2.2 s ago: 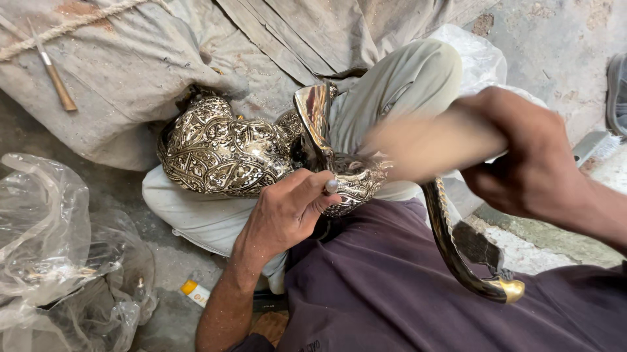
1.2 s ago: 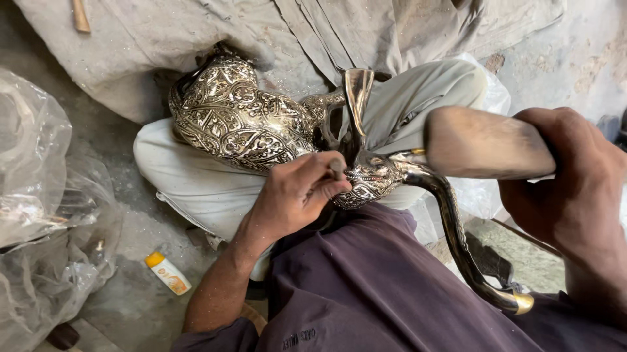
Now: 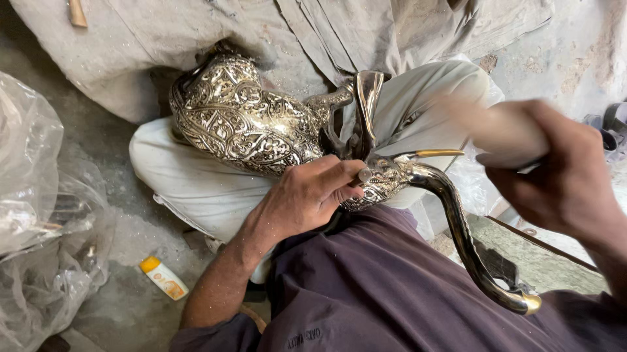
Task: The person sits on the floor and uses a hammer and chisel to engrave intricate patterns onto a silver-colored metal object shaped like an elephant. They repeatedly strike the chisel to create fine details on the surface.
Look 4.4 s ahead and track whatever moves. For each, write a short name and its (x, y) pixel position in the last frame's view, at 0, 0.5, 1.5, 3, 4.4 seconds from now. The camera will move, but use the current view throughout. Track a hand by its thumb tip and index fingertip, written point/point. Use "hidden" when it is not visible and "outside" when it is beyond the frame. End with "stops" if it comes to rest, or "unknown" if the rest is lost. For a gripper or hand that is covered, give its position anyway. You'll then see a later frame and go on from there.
flat wooden mallet: (509, 132) (521, 135) (480, 143) (475, 169) (481, 158)
small engraving chisel: (360, 179) (365, 154) (396, 157) hidden hidden
left hand: (362, 196)/(367, 165) (377, 174)/(376, 139) (390, 176)/(400, 144) (386, 170)/(412, 159) (370, 176)/(401, 163)
right hand: (481, 162)/(482, 134) (509, 147)/(528, 114) (483, 158)/(491, 122) (477, 169)/(485, 151) (481, 151)/(490, 143)

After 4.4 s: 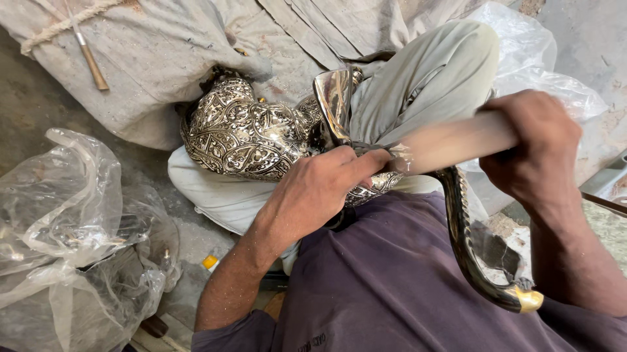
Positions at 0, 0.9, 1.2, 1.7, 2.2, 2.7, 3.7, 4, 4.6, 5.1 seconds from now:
flat wooden mallet: (480, 135) (481, 105) (463, 91) (451, 92) (458, 68) (455, 113) (466, 92) (445, 75) (441, 100) (463, 103)
left hand: (353, 173)/(381, 156) (342, 176)/(327, 149) (346, 174)/(331, 141) (347, 173)/(333, 155) (344, 173)/(334, 151) (346, 174)/(336, 157) (345, 178)/(333, 155) (344, 179)/(331, 156) (341, 185)/(333, 157) (342, 185)/(334, 161)
right hand: (480, 126)/(487, 116) (474, 134)/(487, 75) (480, 128)/(478, 58) (499, 93)/(460, 44) (490, 97)/(460, 34) (493, 116)/(465, 67) (473, 129)/(478, 54) (477, 100)/(458, 33) (482, 102)/(445, 59) (479, 131)/(473, 57)

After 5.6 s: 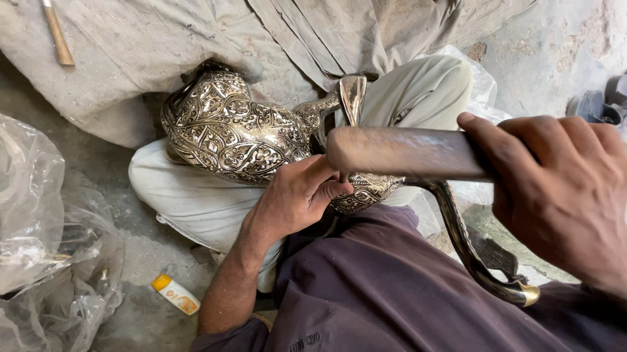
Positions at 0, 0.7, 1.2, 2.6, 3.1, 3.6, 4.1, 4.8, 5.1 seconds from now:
engraved metal elephant: (274, 142) (274, 142) (274, 142) (274, 142) (274, 142) (274, 142) (274, 142) (268, 141) (284, 129)
flat wooden mallet: (470, 156) (546, 120) (495, 132) (461, 119) (483, 148) (495, 158) (480, 146) (457, 145) (465, 131)
small engraving chisel: (343, 178) (355, 166) (331, 171) (343, 173) (346, 178) (354, 175) (294, 221) (316, 212) (332, 197)
left hand: (352, 191)/(353, 162) (360, 188)/(361, 155) (341, 191)/(335, 165) (352, 189)/(346, 163) (354, 188)/(358, 162) (345, 184)/(354, 170) (307, 232)/(295, 213) (330, 223)/(314, 215) (342, 211)/(329, 203)
right hand: (497, 162)/(479, 115) (490, 168)/(519, 120) (509, 145)/(512, 104) (486, 138)/(477, 108) (488, 146)/(484, 111) (485, 151)/(495, 132) (453, 170)/(454, 163) (444, 153)/(443, 143) (453, 136)/(446, 132)

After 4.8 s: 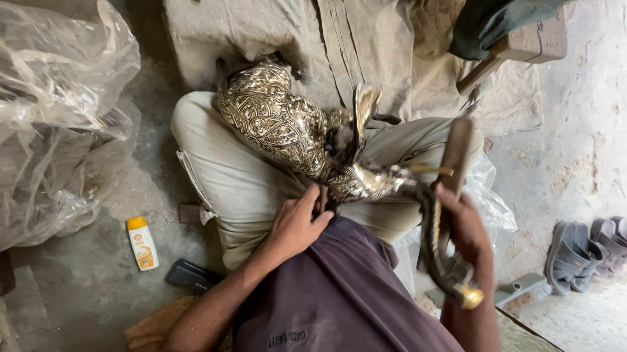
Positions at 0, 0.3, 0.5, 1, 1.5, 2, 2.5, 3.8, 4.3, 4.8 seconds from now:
engraved metal elephant: (299, 139) (316, 138) (315, 145) (300, 141) stops
flat wooden mallet: (448, 191) (456, 179) (470, 184) (465, 114) (338, 99) (434, 138) (458, 123) (474, 142) (445, 148) (409, 131)
small engraving chisel: (321, 199) (339, 193) (324, 173) (325, 161) (323, 162) (346, 161) (356, 163) (352, 156) (347, 156) (336, 155)
left hand: (330, 213)/(319, 201) (343, 208)/(334, 198) (334, 182)/(326, 178) (340, 170)/(329, 161) (338, 166)/(325, 168) (352, 176)/(348, 159) (354, 176)/(364, 154) (353, 175)/(360, 147) (353, 167)/(351, 151) (347, 163)/(338, 148)
right hand: (438, 189)/(436, 192) (448, 176)/(440, 181) (452, 190)/(464, 196) (462, 137)/(481, 102) (351, 81)/(345, 60) (458, 146)/(443, 115) (464, 140)/(473, 106) (477, 166)/(495, 131) (469, 159)/(461, 130) (431, 125)/(423, 109)

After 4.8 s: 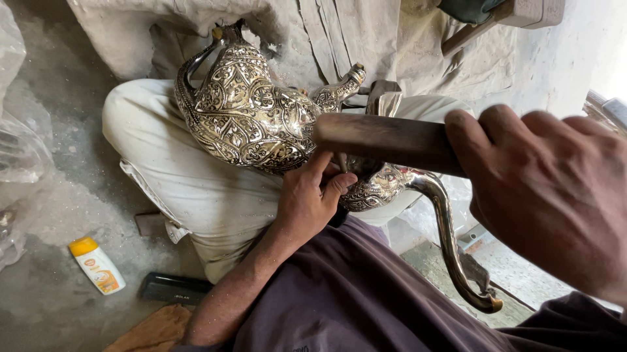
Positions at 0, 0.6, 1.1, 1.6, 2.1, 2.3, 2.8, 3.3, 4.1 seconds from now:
flat wooden mallet: (446, 149) (466, 155) (480, 167) (508, 151) (483, 139) (485, 147) (480, 139) (488, 146) (507, 125)
small engraving chisel: (342, 163) (342, 160) (356, 162) (363, 159) (364, 152) (364, 152) (363, 155) (365, 157) (362, 168)
left hand: (357, 176)/(343, 153) (352, 171)/(342, 142) (362, 175)/(366, 144) (368, 179)/(368, 148) (372, 170)/(370, 145) (373, 170)/(369, 149) (375, 171)/(364, 157) (369, 172)/(366, 151) (361, 186)/(368, 162)
right hand: (478, 146)/(467, 121) (489, 165)/(488, 121) (497, 180)/(498, 143) (513, 169)/(528, 130) (512, 165)/(506, 121) (510, 154)/(500, 123) (508, 143)/(498, 115) (505, 147)/(503, 123) (500, 143)/(507, 118)

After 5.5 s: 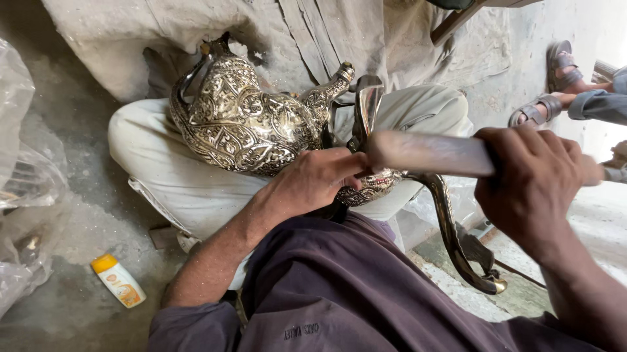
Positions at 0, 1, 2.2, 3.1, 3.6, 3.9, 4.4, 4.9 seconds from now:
engraved metal elephant: (282, 132) (282, 132) (282, 132) (282, 132) (282, 132) (295, 134) (301, 113) (304, 79)
flat wooden mallet: (480, 158) (505, 143) (374, 41) (369, 48) (503, 134) (493, 217) (537, 144) (527, 52)
small engraving chisel: (364, 172) (295, 163) (305, 140) (303, 141) (272, 160) (215, 169) (238, 126) (241, 97)
left hand: (355, 177)/(382, 162) (312, 173)/(300, 154) (326, 156)/(309, 142) (324, 156)/(305, 140) (296, 169)/(281, 160) (243, 171)/(220, 160) (253, 146)/(226, 124) (261, 121)/(235, 98)
right hand: (492, 149)/(491, 143) (464, 165)/(486, 145) (393, 35)/(378, 35) (389, 44)/(371, 32) (507, 170)/(504, 131) (483, 237)/(463, 212) (566, 151)/(524, 137) (606, 5)/outside

